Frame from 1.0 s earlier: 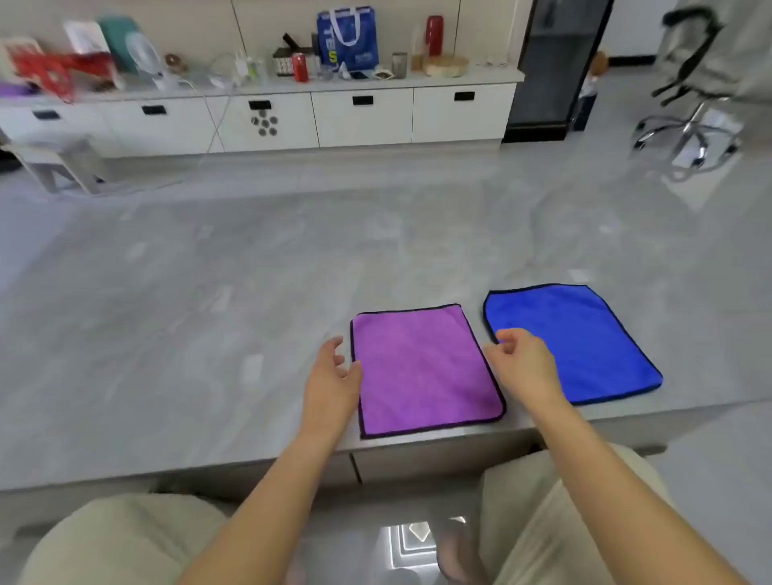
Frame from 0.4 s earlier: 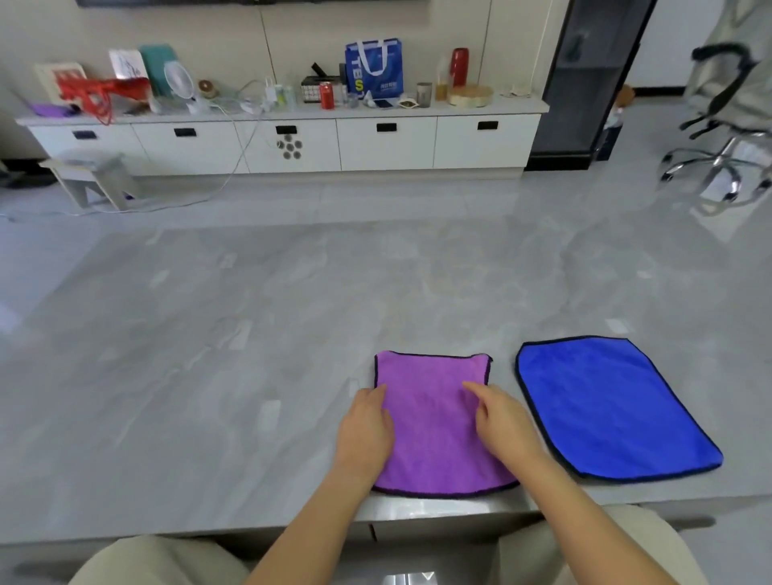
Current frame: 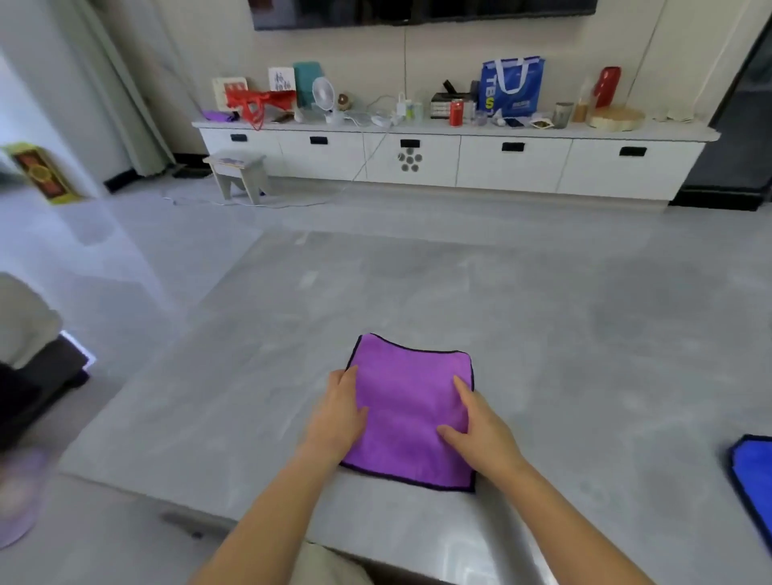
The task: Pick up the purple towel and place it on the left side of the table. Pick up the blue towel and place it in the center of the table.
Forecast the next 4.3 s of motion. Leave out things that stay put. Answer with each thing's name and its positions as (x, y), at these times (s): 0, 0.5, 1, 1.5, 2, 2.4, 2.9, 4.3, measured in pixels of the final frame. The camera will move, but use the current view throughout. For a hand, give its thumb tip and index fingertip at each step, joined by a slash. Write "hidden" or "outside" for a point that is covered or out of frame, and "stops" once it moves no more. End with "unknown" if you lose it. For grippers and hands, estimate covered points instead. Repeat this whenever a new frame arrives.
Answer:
purple towel: (408, 410) (283, 344) (278, 333) (272, 322) (272, 322) hidden hidden hidden
blue towel: (757, 480) (757, 480) (757, 480) (757, 480) (757, 480) outside (762, 432) outside
left hand: (362, 406)/(352, 368) (232, 343)/(234, 310) (256, 332)/(238, 313) (342, 375)/(330, 347) (745, 505)/(701, 458) outside/(768, 472) (771, 406)/(769, 384) outside
right hand: (438, 424)/(455, 372) (298, 349)/(312, 304) (267, 347)/(285, 314) (375, 397)/(394, 357) outside outside outside outside

